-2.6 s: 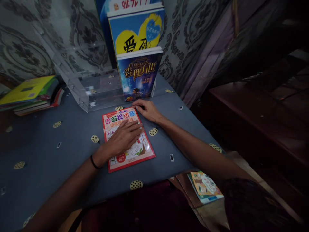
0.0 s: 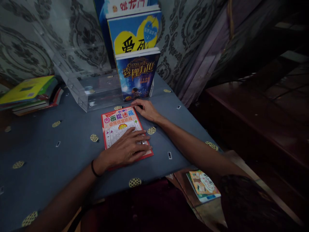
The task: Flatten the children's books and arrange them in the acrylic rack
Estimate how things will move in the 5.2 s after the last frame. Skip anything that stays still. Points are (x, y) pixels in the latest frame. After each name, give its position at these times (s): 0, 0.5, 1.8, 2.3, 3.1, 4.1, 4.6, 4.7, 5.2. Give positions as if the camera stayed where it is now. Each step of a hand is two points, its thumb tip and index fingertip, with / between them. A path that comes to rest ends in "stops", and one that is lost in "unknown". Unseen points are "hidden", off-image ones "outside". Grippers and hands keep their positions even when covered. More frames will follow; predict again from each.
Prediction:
left hand: (146, 152)/(151, 150) (146, 160)/(154, 156) (127, 172)/(132, 163) (119, 171)/(124, 168) (106, 127)/(109, 123) (107, 126)/(110, 122) stops
right hand: (135, 107)/(130, 106) (135, 107)/(130, 106) (135, 107)/(129, 106) (134, 108)/(129, 107) (132, 128)/(127, 124) (111, 175)/(101, 182) (133, 163)/(123, 167) (140, 159)/(129, 163) (140, 155)/(132, 156)

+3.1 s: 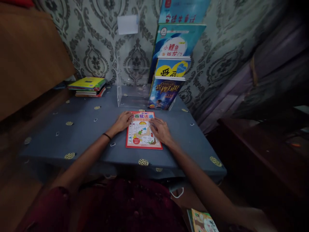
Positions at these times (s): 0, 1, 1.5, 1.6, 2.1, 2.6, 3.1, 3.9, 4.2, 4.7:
right hand: (151, 126)/(148, 122) (131, 147)/(123, 149) (149, 145)/(141, 145) (154, 145)/(146, 144) (155, 142)/(148, 141) (154, 123)/(148, 121) (142, 116)/(135, 110) (139, 114)/(133, 112) (147, 115)/(142, 113) (155, 114)/(151, 113)

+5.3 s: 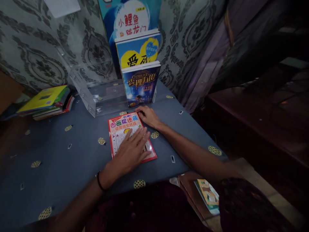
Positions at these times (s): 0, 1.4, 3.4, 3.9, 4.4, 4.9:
red-bordered picture puzzle book: (130, 137) (133, 142) (118, 134) stops
left hand: (149, 150)/(149, 134) (116, 130)/(116, 129) (90, 120)/(108, 119) (89, 121)/(108, 119) unknown
right hand: (139, 113)/(133, 112) (131, 127)/(128, 120) (126, 128)/(126, 128) stops

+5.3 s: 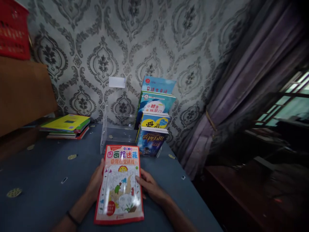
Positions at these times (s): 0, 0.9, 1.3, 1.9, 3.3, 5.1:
red-bordered picture puzzle book: (121, 182) (120, 181) (115, 159) (117, 72) (121, 78) (122, 94)
left hand: (107, 159)/(116, 161) (107, 158)/(113, 160) (99, 139)/(105, 141) (95, 56)/(97, 68) (103, 65)/(106, 73) (111, 85)/(110, 88)
right hand: (135, 178)/(129, 173) (135, 175)/(129, 173) (131, 159)/(126, 159) (131, 86)/(130, 83) unknown

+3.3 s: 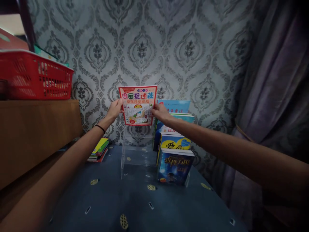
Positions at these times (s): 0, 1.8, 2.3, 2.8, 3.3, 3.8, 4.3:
red-bordered picture puzzle book: (138, 106) (139, 118) stops
yellow book with red spine: (100, 145) (100, 145) (100, 145) (100, 145) (100, 145) (91, 145) (89, 146)
left hand: (123, 98)/(125, 103) (128, 111)/(128, 113) unknown

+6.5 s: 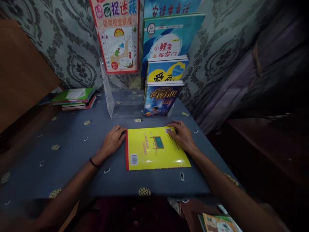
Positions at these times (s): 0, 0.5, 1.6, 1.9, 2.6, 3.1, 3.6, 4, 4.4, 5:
left hand: (125, 134)/(127, 131) (123, 131)/(128, 129) (121, 132)/(128, 129) (122, 132)/(128, 129) (123, 133)/(129, 130) (138, 135)/(141, 133) (175, 143)/(177, 140) (182, 159)/(188, 157) (184, 172)/(191, 170) (162, 178)/(172, 171)
right hand: (167, 130)/(165, 126) (157, 135)/(152, 133) (129, 137)/(127, 134) (129, 136)/(127, 133) (164, 135)/(161, 132) (175, 132)/(171, 131) (176, 132)/(171, 132) (176, 132)/(170, 131) (176, 132)/(170, 131) (173, 135)/(170, 130)

